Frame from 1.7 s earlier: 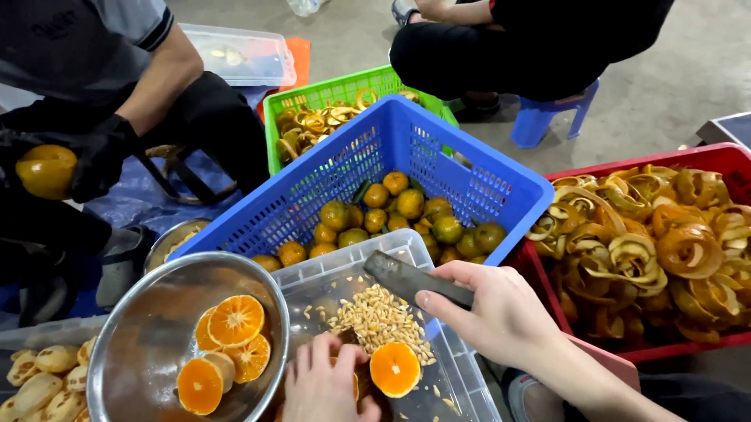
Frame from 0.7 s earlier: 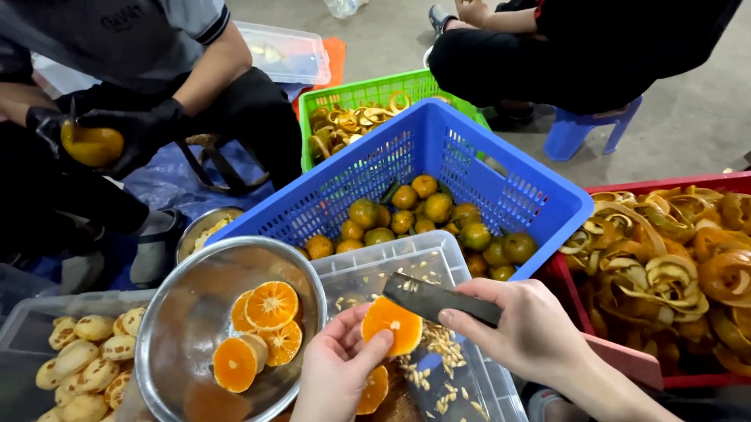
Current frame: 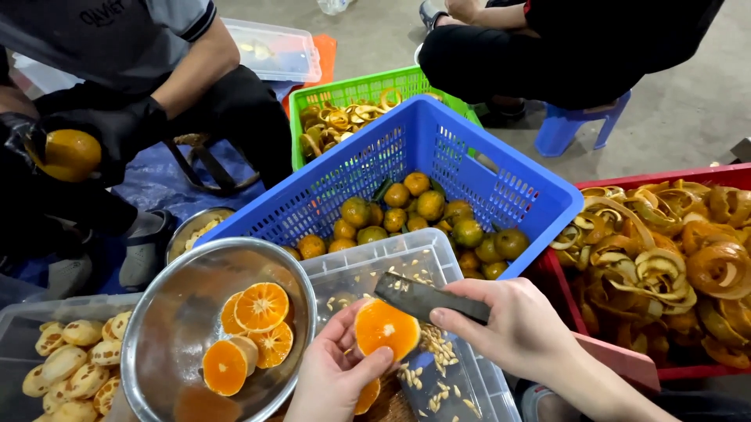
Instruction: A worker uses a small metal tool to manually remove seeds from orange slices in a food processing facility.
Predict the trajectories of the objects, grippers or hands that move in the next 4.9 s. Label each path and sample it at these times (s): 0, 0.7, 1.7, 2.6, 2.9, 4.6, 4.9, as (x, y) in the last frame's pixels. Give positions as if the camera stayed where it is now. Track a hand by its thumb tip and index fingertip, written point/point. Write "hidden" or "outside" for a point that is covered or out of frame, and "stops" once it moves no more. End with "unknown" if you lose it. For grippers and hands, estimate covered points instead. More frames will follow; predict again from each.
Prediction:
knife with dark blade and pink handle: (444, 304) (441, 304) (451, 291) (440, 298) (436, 300) hidden (453, 300)
orange end slice with pale back: (387, 329) (392, 337) (198, 337) stops
round peeled orange slice with seeds: (366, 394) (366, 394) (366, 394) (366, 394) (347, 379) hidden (394, 330)
left hand: (390, 346)/(374, 307) (375, 329)/(387, 316) (324, 353)/(330, 330) outside/(364, 357) (362, 408)/(359, 351) unknown
right hand: (435, 314)/(444, 312) (434, 316)/(441, 313) (454, 308)/(453, 283) (444, 313)/(442, 292) (440, 313)/(439, 295) (485, 285)/(470, 258) (466, 313)/(450, 283)

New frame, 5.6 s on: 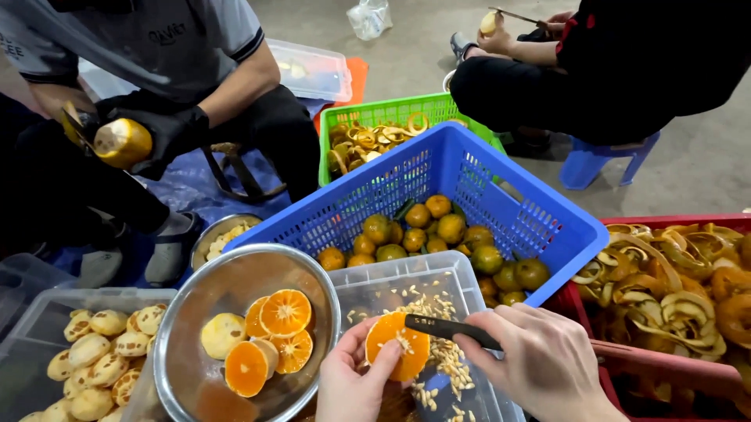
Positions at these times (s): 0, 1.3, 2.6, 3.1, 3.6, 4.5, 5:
left hand: (396, 341)/(385, 322) (401, 347)/(388, 321) (396, 347)/(384, 322) (396, 346)/(382, 320) (392, 345)/(379, 321) (396, 341)/(377, 337) (395, 341)/(378, 322)

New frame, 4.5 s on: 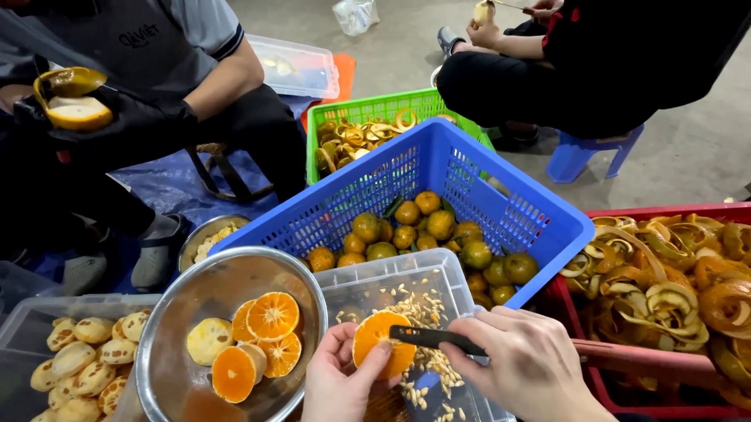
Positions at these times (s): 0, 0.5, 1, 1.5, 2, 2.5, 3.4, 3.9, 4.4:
knife with dark blade and pink handle: (446, 339) (454, 334) (454, 334) (444, 344) (448, 335) (443, 344) (453, 332) (460, 331) (459, 332)
left hand: (384, 340)/(365, 337) (383, 341)/(367, 322) (383, 339)/(369, 329) (383, 338)/(368, 332) (388, 341)/(377, 326) (389, 345)/(379, 325) (386, 353)/(370, 318) (370, 337)/(371, 320) (373, 342)/(356, 319)
right hand: (447, 342)/(458, 334) (458, 337)/(465, 335) (458, 339)/(466, 332) (446, 348)/(457, 340) (450, 337)/(461, 332) (445, 345)/(458, 341) (455, 337)/(465, 334) (462, 338)/(467, 331) (462, 342)/(472, 334)

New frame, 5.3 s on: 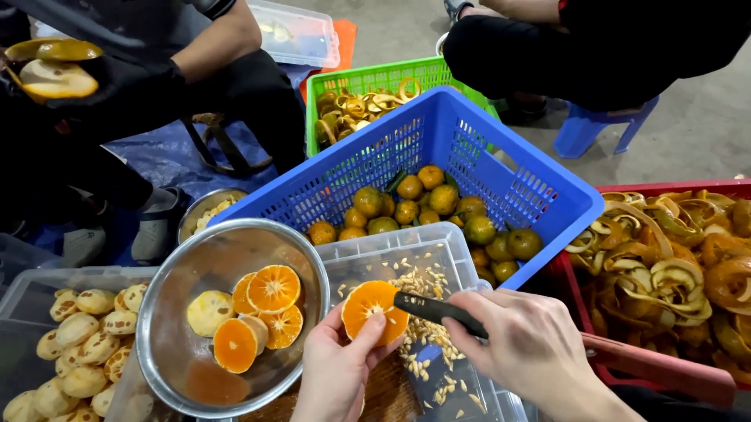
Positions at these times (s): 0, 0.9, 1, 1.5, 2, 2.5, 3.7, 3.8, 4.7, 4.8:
knife with dark blade and pink handle: (448, 312) (457, 311) (456, 313) (451, 318) (459, 310) (452, 314) (455, 332) (460, 327) (470, 298) (472, 297)
left hand: (380, 314)/(376, 295) (380, 315)/(376, 294) (381, 316)/(376, 293) (383, 317)/(371, 296) (383, 316)/(370, 293) (381, 313)/(377, 296) (367, 304)/(367, 292) (367, 305)/(364, 294) (380, 318)/(373, 305) (378, 317)/(374, 304)
right hand: (453, 319)/(457, 310) (461, 320)/(467, 310) (460, 321)/(467, 315) (454, 325)/(459, 314) (462, 318)/(469, 312) (456, 321)/(457, 311) (460, 339)/(459, 322) (466, 338)/(463, 322) (470, 311)/(475, 293) (472, 312)/(480, 293)

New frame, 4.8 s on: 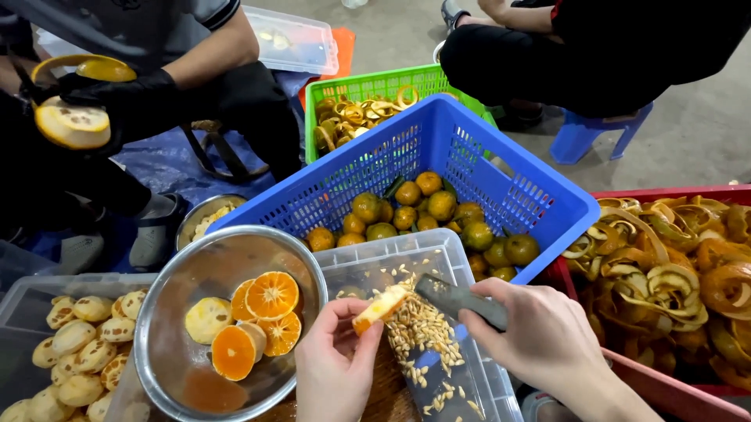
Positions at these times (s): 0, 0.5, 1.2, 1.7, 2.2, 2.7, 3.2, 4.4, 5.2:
knife with dark blade and pink handle: (468, 304) (465, 315) (457, 309) (457, 313) (451, 320) (448, 328) (448, 331) (468, 309) (445, 332)
round peeled orange slice with seeds: (380, 308) (406, 310) (377, 314) stops
left hand: (375, 324)/(372, 311) (388, 342)/(390, 321) (371, 313)/(377, 296) (372, 314)/(376, 300) (380, 317)/(374, 297) (388, 328)/(371, 299) (390, 328)/(369, 302) (378, 319)/(364, 297) (383, 323)/(366, 304)
right hand: (469, 318)/(476, 299) (451, 327)/(458, 315) (460, 316)/(460, 307) (459, 322)/(457, 316) (453, 327)/(453, 317) (452, 335)/(454, 320) (442, 343)/(447, 331) (473, 319)/(469, 305) (448, 339)/(451, 326)

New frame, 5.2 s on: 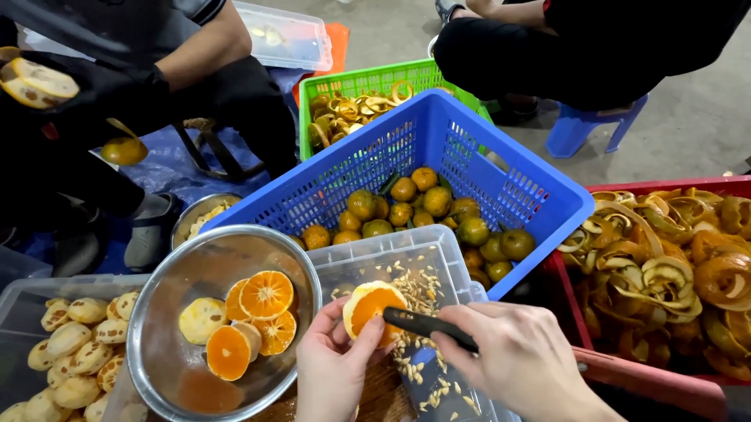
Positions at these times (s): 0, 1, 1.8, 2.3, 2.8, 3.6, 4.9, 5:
knife with dark blade and pink handle: (439, 328) (461, 314) (445, 324) (455, 316) (447, 323) (449, 323) (445, 328) (444, 329)
left hand: (377, 320)/(360, 301) (373, 315)/(358, 292) (385, 323)/(368, 300) (378, 324)/(361, 295) (384, 327)/(364, 302) (383, 325)/(357, 295) (387, 329)/(363, 303) (389, 331)/(365, 304)
right hand: (442, 335)/(444, 323) (462, 325)/(464, 312) (444, 334)/(449, 317) (457, 327)/(461, 316) (447, 332)/(452, 319) (448, 332)/(453, 320) (446, 334)/(449, 319) (442, 340)/(448, 323)

